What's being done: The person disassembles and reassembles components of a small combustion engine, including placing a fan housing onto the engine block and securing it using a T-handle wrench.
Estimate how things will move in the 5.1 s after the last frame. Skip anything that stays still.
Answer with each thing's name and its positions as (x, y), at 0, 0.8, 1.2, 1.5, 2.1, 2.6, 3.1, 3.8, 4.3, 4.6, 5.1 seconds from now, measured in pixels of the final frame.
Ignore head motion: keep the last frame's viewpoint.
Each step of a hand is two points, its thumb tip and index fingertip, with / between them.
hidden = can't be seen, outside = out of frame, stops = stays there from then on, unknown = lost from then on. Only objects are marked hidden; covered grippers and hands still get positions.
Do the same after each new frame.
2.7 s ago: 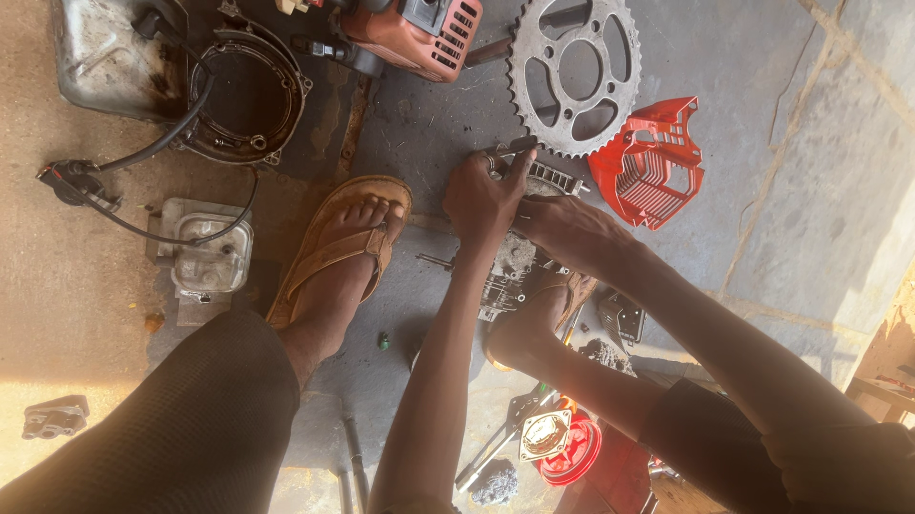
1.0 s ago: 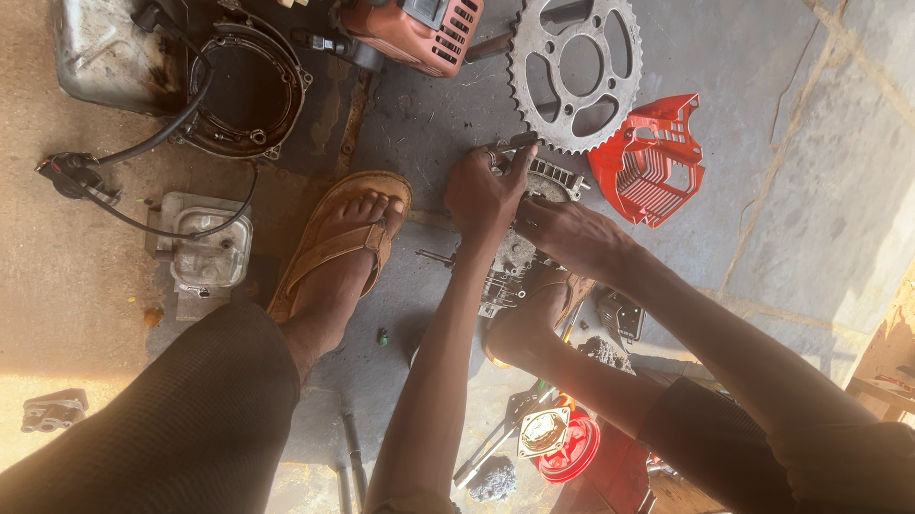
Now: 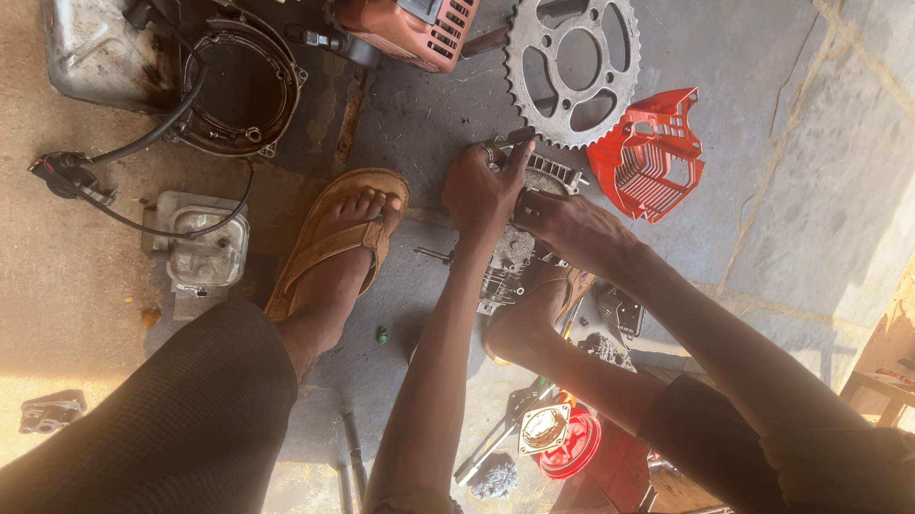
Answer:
round metal flywheel: hidden hidden hidden hidden (450, 366) (467, 396) (552, 253) (531, 231) stops
right hand: (537, 231)/(516, 218) (539, 229)/(517, 217) (533, 232)/(517, 217) (554, 238)/(544, 214) (431, 417)/(449, 345) (465, 433)/(453, 367) (535, 302)/(567, 200) (524, 283)/(545, 178) (523, 280)/(539, 177) (528, 280)/(545, 177) (526, 282)/(540, 184)

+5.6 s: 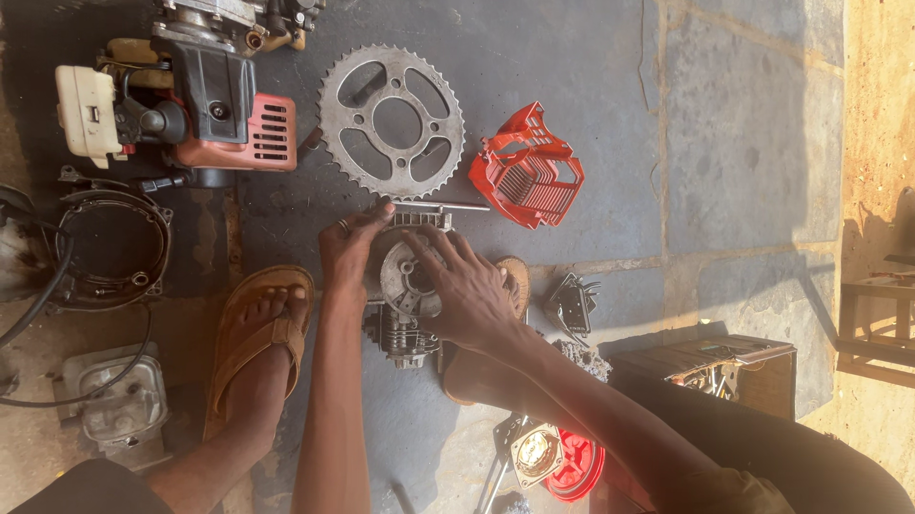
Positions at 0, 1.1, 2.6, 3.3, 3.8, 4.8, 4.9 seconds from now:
right hand: (431, 325)/(403, 233) (426, 333)/(384, 242) (442, 319)/(397, 240) (436, 320)/(400, 240) (422, 324)/(404, 230) (438, 327)/(402, 240) (437, 327)/(402, 240)

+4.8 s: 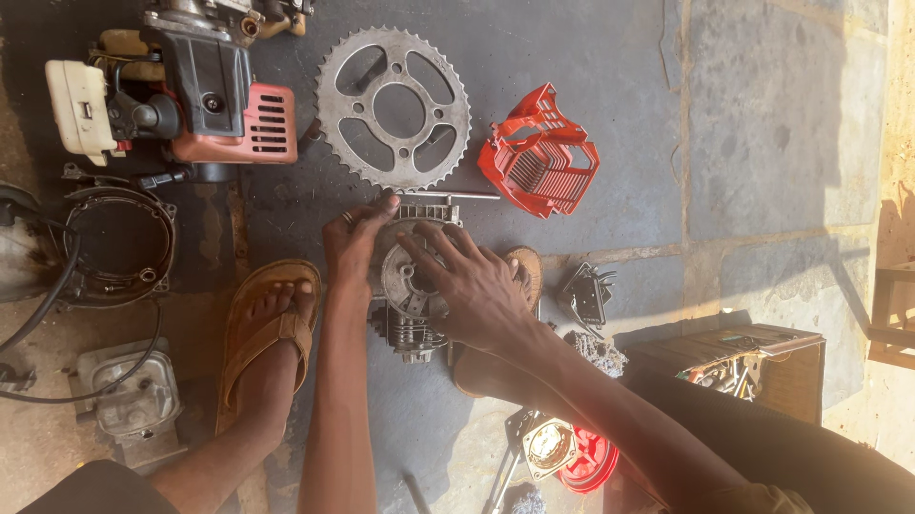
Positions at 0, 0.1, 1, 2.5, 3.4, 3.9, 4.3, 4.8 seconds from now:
round metal flywheel: (415, 276) (416, 277) (415, 275) (432, 273) (474, 240) (506, 260) (506, 256) hidden
right hand: (442, 323)/(403, 235) (441, 323)/(404, 235) (438, 319)/(401, 231) (438, 318)/(429, 215) (482, 288)/(446, 196) (518, 296)/(481, 227) (504, 276)/(497, 240) (425, 277)/(392, 260)

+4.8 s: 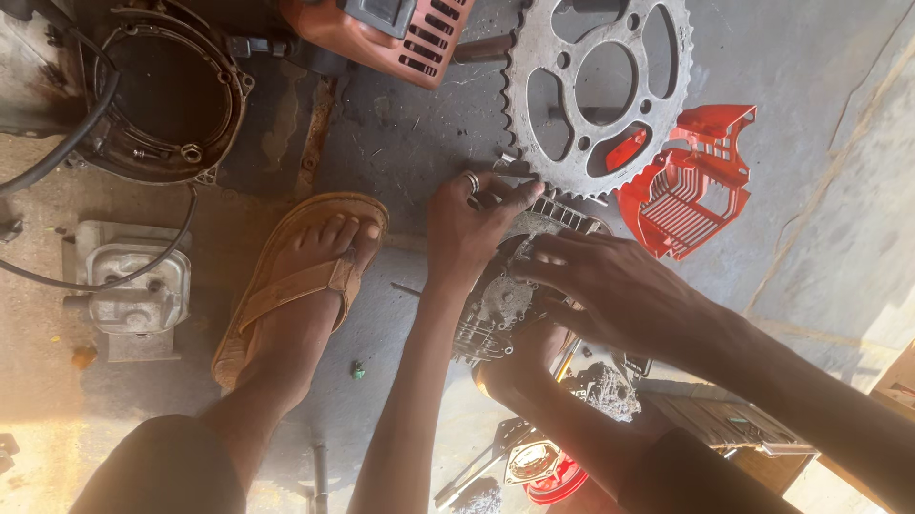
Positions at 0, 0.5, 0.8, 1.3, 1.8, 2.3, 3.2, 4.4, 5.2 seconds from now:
left hand: (541, 187)/(510, 207) (541, 188)/(511, 208) (542, 189)/(511, 207) (541, 187)/(513, 203) (540, 187)/(520, 184) (542, 184)/(507, 209) stops
right hand: (547, 308)/(517, 271) (533, 299)/(495, 264) (531, 294)/(500, 264) (539, 287)/(508, 266) (547, 287)/(512, 267) (542, 290)/(514, 267) (550, 287)/(517, 268) (540, 288)/(522, 274) (597, 252)/(599, 242)

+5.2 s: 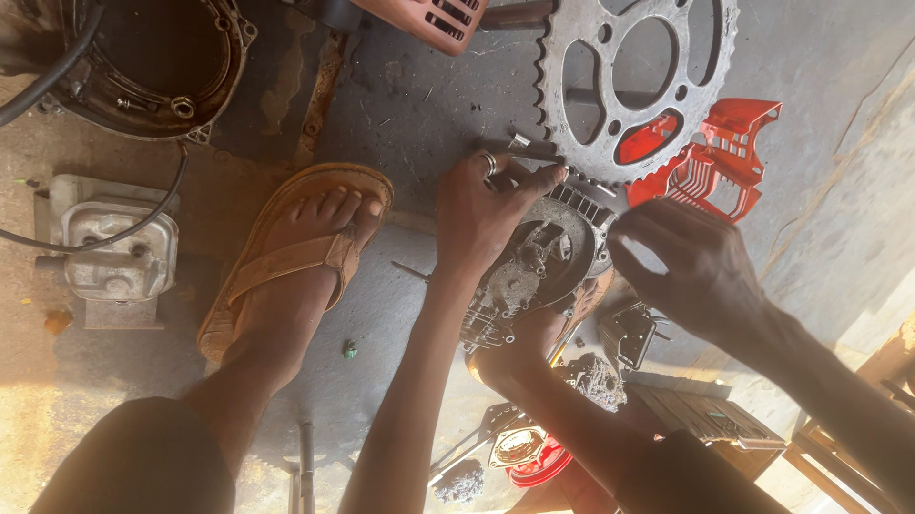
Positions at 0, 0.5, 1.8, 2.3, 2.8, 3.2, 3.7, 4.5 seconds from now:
right hand: (613, 246)/(616, 235) (538, 281)/(521, 250) (560, 284)/(522, 255) (557, 282)/(517, 254) (554, 278)/(518, 254) (543, 279)/(518, 257) (546, 275)/(517, 252) (550, 285)/(521, 261)

